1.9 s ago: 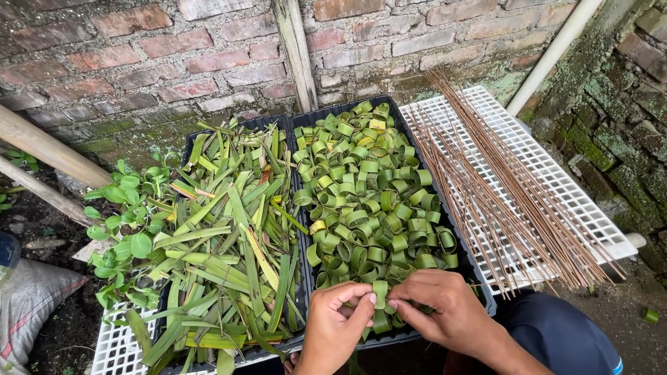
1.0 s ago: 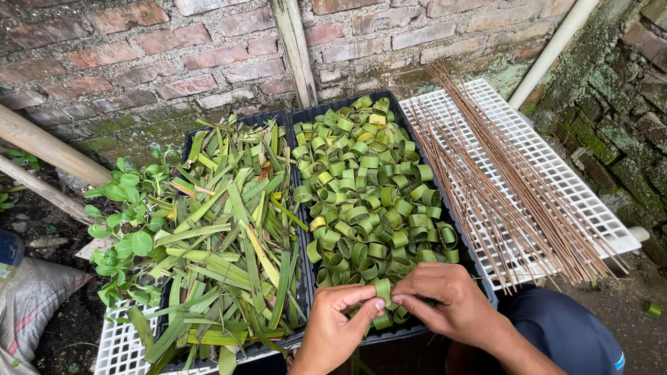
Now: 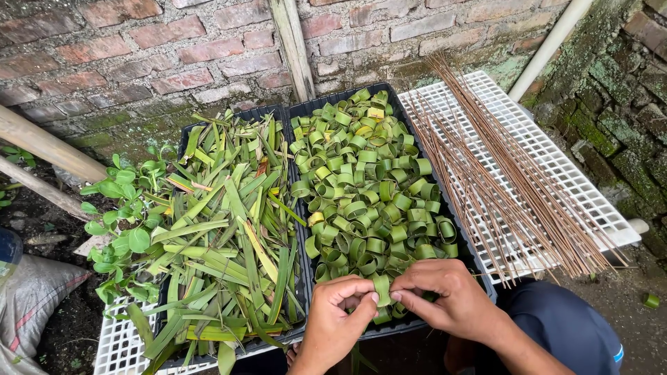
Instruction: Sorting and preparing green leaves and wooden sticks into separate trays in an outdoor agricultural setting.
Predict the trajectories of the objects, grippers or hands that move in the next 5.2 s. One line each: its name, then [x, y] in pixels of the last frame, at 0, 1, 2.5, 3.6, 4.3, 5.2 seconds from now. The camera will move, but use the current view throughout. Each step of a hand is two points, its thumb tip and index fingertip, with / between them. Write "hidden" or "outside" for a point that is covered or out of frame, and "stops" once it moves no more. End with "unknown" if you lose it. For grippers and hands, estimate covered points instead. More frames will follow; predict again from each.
rolled green leaf ring: [381, 290] [376, 281] [365, 263] [357, 270] [385, 293] [373, 277]
thin brown stick: hidden [387, 288] [546, 326] [539, 350] [527, 360] [389, 287]
left hand: [377, 295]/[384, 298] [381, 293]/[385, 291] [364, 271]/[369, 276] [365, 276]/[370, 285] [386, 302]/[386, 311] [384, 289]/[381, 288]
right hand: [389, 295]/[388, 293] [390, 291]/[389, 286] [400, 296]/[405, 300] [398, 294]/[393, 270] [398, 291]/[411, 309] [394, 305]/[388, 318]

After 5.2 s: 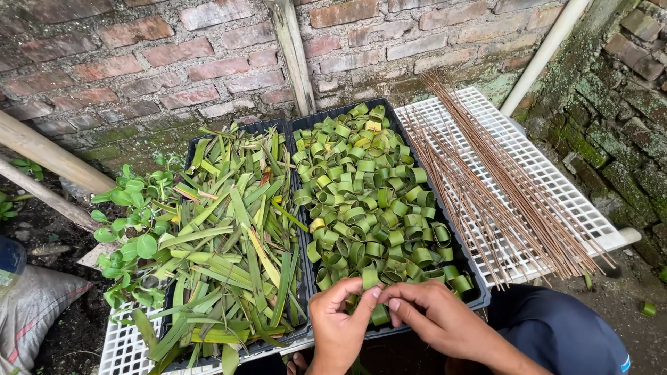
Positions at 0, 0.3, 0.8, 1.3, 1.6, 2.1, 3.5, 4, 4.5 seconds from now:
rolled green leaf ring: [369, 277] [343, 276] [394, 323] [393, 343] [403, 363] [371, 297] [254, 249] [354, 262] hidden
thin brown stick: [384, 286] [375, 290] [391, 298] [408, 307] [444, 340] [391, 312] [477, 214] hidden hidden
left hand: [379, 289]/[376, 288] [356, 284]/[350, 275] [393, 328]/[397, 344] [411, 332]/[402, 343] [395, 368]/[399, 372] [383, 311]/[381, 301] [259, 258]/[255, 246] [354, 276]/[356, 265] [272, 264]/[272, 253]
right hand: [389, 302]/[383, 316] [393, 293]/[391, 302] [394, 292]/[394, 293] [418, 279]/[417, 289] [463, 248]/[456, 257] [400, 317]/[405, 312] [461, 210]/[472, 195] [360, 272]/[355, 265] [391, 229]/[380, 226]

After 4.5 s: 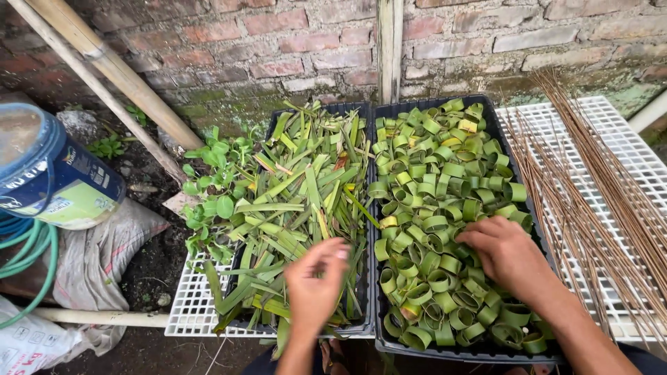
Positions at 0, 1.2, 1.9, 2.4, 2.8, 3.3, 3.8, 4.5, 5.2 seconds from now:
dull green leaf strip: hidden hidden [358, 227] [342, 254] stops
bunch of green leaf strips: hidden hidden hidden hidden [294, 142] [292, 142] [289, 99] [257, 92] [291, 140]
left hand: [341, 254]/[344, 243] [319, 195]/[306, 197] [352, 209]/[362, 211] [331, 221]/[317, 204] [306, 174]/[290, 147] [313, 171]/[292, 143] [295, 124]/[294, 113] [276, 112]/[238, 93] [290, 164]/[307, 151]
right hand: [470, 244]/[457, 238] [460, 249]/[450, 225] [442, 270]/[430, 253] [436, 304]/[428, 292] [450, 284]/[449, 274] [449, 270]/[445, 263] [455, 265]/[452, 264] [449, 267]/[444, 266] [446, 267]/[442, 267]

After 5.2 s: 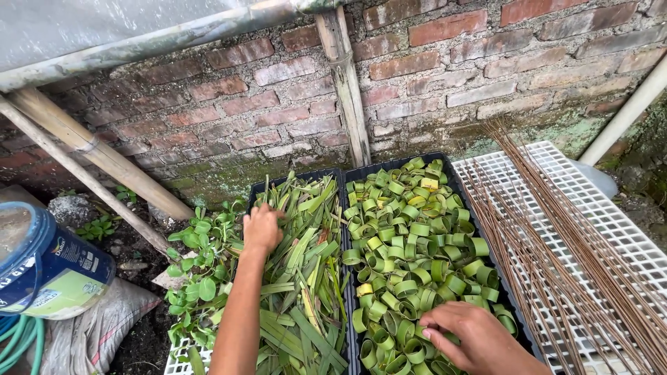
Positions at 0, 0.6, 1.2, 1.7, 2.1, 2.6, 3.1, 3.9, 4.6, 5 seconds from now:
wide dark green leaf strip: hidden [279, 219] [392, 321] [397, 320] [367, 348] hidden hidden hidden hidden hidden
narrow pale leaf strip: hidden hidden [399, 374] [368, 350] hidden hidden hidden hidden hidden hidden
flat green leaf strip: hidden hidden hidden hidden hidden hidden hidden [321, 280] [305, 318] [306, 338]
slender green leaf strip: hidden hidden hidden hidden hidden hidden [294, 252] [327, 253] hidden hidden
left hand: [270, 234]/[285, 219] [256, 193]/[259, 189] [382, 299]/[378, 279] [364, 309]/[358, 282] [303, 293]/[284, 272] [310, 300]/[313, 284] [345, 320]/[341, 300] [315, 279]/[318, 289] [276, 293]/[274, 309] [284, 292]/[275, 313]
right hand: [423, 332]/[421, 331] [420, 335]/[414, 332] [395, 351]/[400, 354] [400, 338]/[397, 336] outside/[378, 342] [327, 288]/[320, 283] [312, 245]/[316, 251] [336, 273]/[339, 287] [322, 306]/[323, 281] [330, 259]/[327, 249]

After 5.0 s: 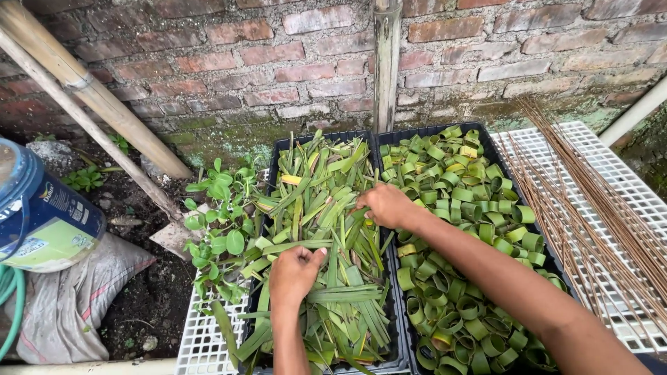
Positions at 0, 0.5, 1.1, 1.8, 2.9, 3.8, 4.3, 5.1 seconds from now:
broad green leaf strip: [340, 214] [357, 210] [351, 228] hidden hidden hidden hidden hidden
clump of mixed leaf strips: hidden hidden hidden [324, 177] [302, 211] [291, 206] [291, 206] hidden
bright green leaf strip: hidden hidden hidden hidden hidden [279, 213] [279, 172] [402, 275]
left hand: [325, 249]/[315, 270] [333, 257]/[328, 269] [351, 250]/[352, 239] [352, 265]/[328, 237] [365, 273]/[342, 250] [361, 278]/[336, 249] [361, 276]/[339, 247] [392, 272]/[392, 257]
right hand: [367, 220]/[362, 210] [389, 199]/[383, 197] [386, 228]/[383, 229] [329, 173]/[327, 165] [315, 223]/[325, 209] [282, 202]/[278, 199] [289, 145]/[290, 150] [411, 230]/[406, 232]

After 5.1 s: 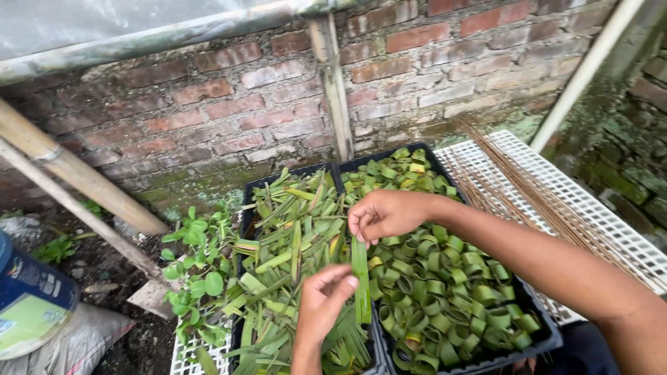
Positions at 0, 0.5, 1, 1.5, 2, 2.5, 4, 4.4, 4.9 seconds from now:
bright green leaf strip: [361, 278] [380, 274] [416, 278] [383, 268] [392, 289] [405, 298] [382, 286] [338, 297] [281, 286]
left hand: [355, 279]/[356, 267] [358, 280]/[361, 278] [410, 272]/[409, 266] [377, 261]/[380, 259] [385, 289]/[388, 270] [394, 296]/[401, 288] [378, 299]/[380, 291] [333, 317]/[339, 307] [281, 288]/[287, 287]
right hand: [362, 238]/[359, 240] [387, 262]/[385, 270] [411, 281]/[420, 288] [405, 293]/[394, 289] [398, 297]/[398, 276] [404, 301]/[399, 278] [401, 296]/[397, 289] [418, 248]/[414, 242] [407, 293]/[383, 283]

